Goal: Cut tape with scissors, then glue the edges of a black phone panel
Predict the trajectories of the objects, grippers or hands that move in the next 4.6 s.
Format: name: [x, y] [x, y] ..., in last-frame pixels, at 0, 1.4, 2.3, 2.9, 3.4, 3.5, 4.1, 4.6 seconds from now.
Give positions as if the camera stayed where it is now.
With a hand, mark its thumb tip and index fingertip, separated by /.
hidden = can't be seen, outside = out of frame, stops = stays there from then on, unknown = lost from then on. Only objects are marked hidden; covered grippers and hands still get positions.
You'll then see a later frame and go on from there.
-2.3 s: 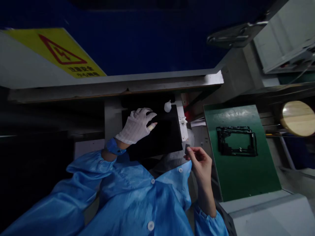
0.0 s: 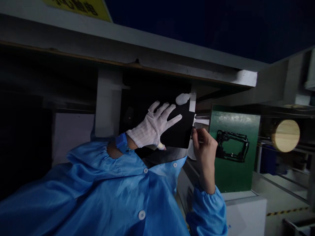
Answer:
black phone panel: [168, 128] [169, 129] [168, 128] [169, 143] [156, 212] [160, 208] [173, 226] [172, 226]
small thin grey blade: [193, 130] [193, 129] [197, 127] [199, 137] hidden hidden hidden hidden
left hand: [163, 146]/[179, 115] [162, 143]/[178, 115] [161, 145]/[177, 115] [155, 163]/[182, 117] unknown
right hand: [193, 130]/[195, 140] [193, 129]/[195, 140] [202, 124]/[200, 137] [201, 137]/[202, 141] [182, 209]/[183, 205] [185, 209]/[187, 205] [185, 229]/[186, 228] [188, 235]/[185, 234]

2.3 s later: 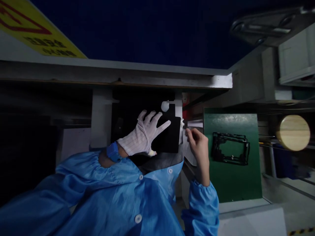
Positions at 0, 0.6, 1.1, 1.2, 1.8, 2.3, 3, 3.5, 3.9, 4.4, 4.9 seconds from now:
black phone panel: [158, 134] [154, 148] [131, 214] [141, 213] [159, 234] [161, 235] [164, 232] [165, 231] [165, 230] [166, 229] [171, 231]
small thin grey blade: [185, 130] [182, 140] hidden hidden hidden hidden hidden hidden hidden hidden hidden
left hand: [153, 151]/[167, 120] [142, 168]/[163, 122] unknown
right hand: [187, 127]/[190, 140] [182, 139]/[185, 143] [157, 211]/[156, 206] [164, 212]/[166, 208] outside outside outside outside outside outside/[161, 235] outside

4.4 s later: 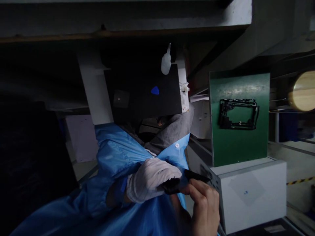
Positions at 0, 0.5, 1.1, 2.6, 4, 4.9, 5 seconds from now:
black phone panel: [183, 180] [188, 181] [181, 165] [188, 157] [197, 193] [193, 193] [193, 192]
small white squeeze bottle: [166, 62] [166, 62] [166, 62] [166, 62] [167, 168] [177, 154] [176, 152]
left hand: [177, 182]/[180, 177] [180, 182]/[184, 177] [181, 168]/[183, 160] [172, 144]/[173, 121] [163, 168]/[166, 169] [182, 163]/[171, 147] [186, 163]/[176, 146]
right hand: [173, 187]/[179, 185] [184, 185]/[182, 188] [182, 165]/[178, 165] [189, 153]/[187, 152] [191, 197]/[184, 197] [187, 201]/[181, 198] [187, 200]/[182, 198]

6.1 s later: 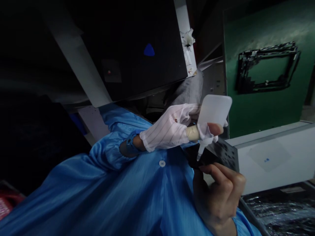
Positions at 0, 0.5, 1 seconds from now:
small white squeeze bottle: [213, 119] [225, 116] [224, 116]
left hand: [242, 141]/[221, 135] [282, 138]/[262, 131] [280, 139]/[244, 133]
right hand: [201, 163]/[199, 166] [203, 158]/[198, 162] [201, 157]/[197, 162]

